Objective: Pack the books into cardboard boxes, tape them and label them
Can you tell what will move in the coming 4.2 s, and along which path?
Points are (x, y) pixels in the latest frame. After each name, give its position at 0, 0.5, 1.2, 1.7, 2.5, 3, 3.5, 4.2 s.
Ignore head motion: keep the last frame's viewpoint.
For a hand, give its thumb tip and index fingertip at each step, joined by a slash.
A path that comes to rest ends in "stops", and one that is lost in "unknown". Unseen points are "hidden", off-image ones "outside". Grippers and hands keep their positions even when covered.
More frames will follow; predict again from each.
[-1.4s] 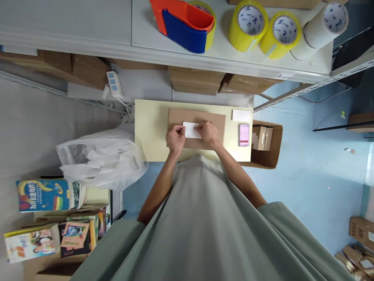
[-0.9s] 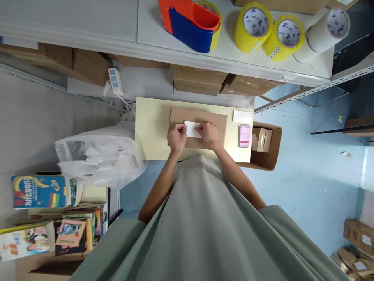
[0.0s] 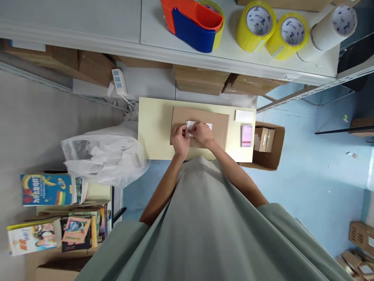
taped brown cardboard box: (200, 127) (200, 127) (200, 127) (200, 131) (200, 143) (216, 153) (271, 173) (288, 176)
left hand: (185, 129)/(187, 126) (185, 135)/(182, 127) (186, 136)/(183, 128) (163, 136)/(172, 138) (174, 139)/(174, 135) (189, 147)/(187, 148) (254, 174)/(246, 173) (274, 177)/(268, 177)
right hand: (191, 130)/(192, 132) (187, 120)/(192, 129) (190, 124)/(192, 133) (227, 149)/(225, 149) (226, 150)/(229, 146) (242, 166)/(241, 171) (294, 177)/(285, 182) (304, 179)/(301, 185)

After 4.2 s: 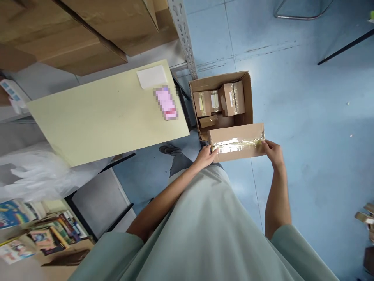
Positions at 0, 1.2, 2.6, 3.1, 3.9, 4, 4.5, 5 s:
taped brown cardboard box: (237, 143) (212, 124) (215, 118) (216, 120) (224, 124) stops
white shipping label: hidden (216, 131) (217, 127) (216, 130) (220, 116) (220, 115) hidden hidden
left hand: (219, 148)/(216, 150) (203, 145)/(202, 145) (209, 130)/(209, 127) (207, 113)/(201, 114) unknown
right hand: (261, 140)/(263, 148) (239, 130)/(240, 132) (223, 121)/(226, 126) (222, 119)/(226, 122) (230, 127)/(230, 126) (229, 127)/(229, 127) (226, 132)/(224, 133) (167, 156)/(174, 152)

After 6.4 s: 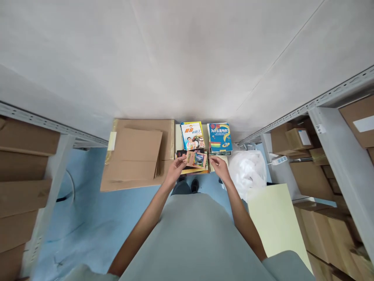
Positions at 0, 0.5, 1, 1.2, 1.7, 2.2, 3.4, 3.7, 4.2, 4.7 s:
white and green picture book: hidden hidden hidden hidden hidden (214, 137) (226, 146) (253, 179) (298, 232) (327, 261)
left hand: (188, 161)/(187, 158) (191, 146)/(189, 141) (194, 143)/(192, 136) (208, 144)/(206, 139) (222, 148)/(214, 142) (222, 141)/(217, 142) (216, 152)/(213, 151) (238, 178)/(235, 176) (286, 226)/(277, 216) (339, 271)/(317, 252)
right hand: (210, 160)/(208, 159) (198, 146)/(200, 140) (208, 145)/(212, 141) (220, 145)/(224, 142) (226, 145)/(226, 143) (231, 147)/(231, 147) (246, 153)/(239, 152) (268, 195)/(264, 192) (316, 262)/(303, 251) outside/(326, 269)

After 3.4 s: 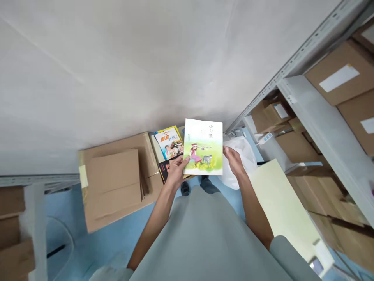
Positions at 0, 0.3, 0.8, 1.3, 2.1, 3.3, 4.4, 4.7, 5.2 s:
white and green picture book: (203, 147) (237, 172) (290, 208) (322, 221) (342, 237) (326, 230) (358, 243) (361, 244) (363, 244)
left hand: (192, 158)/(192, 155) (222, 178)/(220, 174) (278, 208)/(269, 199) (332, 228)/(312, 216) (339, 231)/(320, 220) (318, 218)/(306, 200) (343, 236)/(335, 225) (350, 239)/(341, 227) (353, 241)/(342, 228)
right hand: (225, 148)/(220, 148) (254, 184)/(251, 181) (310, 231)/(298, 223) (335, 237)/(323, 227) (358, 253)/(334, 238) (351, 250)/(332, 233) outside/(361, 258) outside/(363, 257) outside/(362, 256)

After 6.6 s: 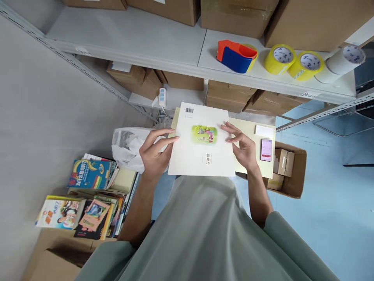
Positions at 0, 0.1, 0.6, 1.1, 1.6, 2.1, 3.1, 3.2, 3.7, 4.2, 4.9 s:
white and green picture book: (203, 140) (202, 140) (202, 137) (208, 133) (205, 134) (193, 143) (186, 123) stops
white foam wrapping sheet: hidden hidden hidden hidden hidden hidden hidden (141, 154) (121, 147) (98, 143) (114, 142)
left hand: (178, 138)/(179, 140) (178, 138)/(179, 139) (181, 135)/(178, 135) (193, 141)/(185, 145) (183, 138)/(186, 144) (181, 146)/(181, 139) (141, 163)/(144, 156) (139, 162)/(143, 158) (109, 143)/(117, 144) (89, 132)/(92, 139) (97, 144)/(101, 143)
right hand: (225, 141)/(228, 145) (225, 141)/(228, 144) (227, 138)/(227, 129) (228, 142)/(228, 144) (231, 134)/(223, 144) (205, 144)/(205, 140) (176, 151)/(178, 150) (172, 151)/(174, 151) (127, 153)/(137, 141) (94, 139)/(113, 130) (124, 144)/(130, 142)

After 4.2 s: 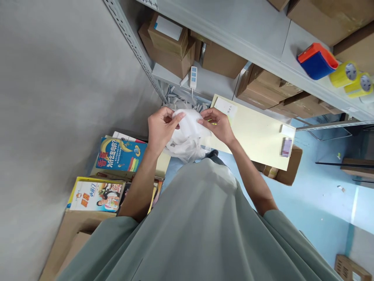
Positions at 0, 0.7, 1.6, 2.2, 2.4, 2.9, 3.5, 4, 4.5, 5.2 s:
white foam wrapping sheet: (188, 125) (179, 124) (181, 121) (196, 123) (198, 118) (211, 122) (244, 119) (246, 131) (241, 135) (244, 127)
left hand: (185, 112)/(176, 119) (166, 124)/(167, 123) (158, 136)/(164, 130) (190, 116)/(189, 110) (183, 109)/(181, 106) (180, 109)/(180, 103) (220, 108)/(224, 108) (228, 133)/(231, 126) (227, 139)/(228, 130) (225, 128)/(224, 118)
right hand: (197, 121)/(197, 112) (191, 127)/(190, 125) (199, 115)/(202, 118) (207, 120)/(208, 122) (211, 118)/(216, 115) (249, 122)/(250, 124) (295, 137)/(294, 133) (277, 152)/(272, 150) (272, 155)/(267, 155) (269, 147)/(265, 147)

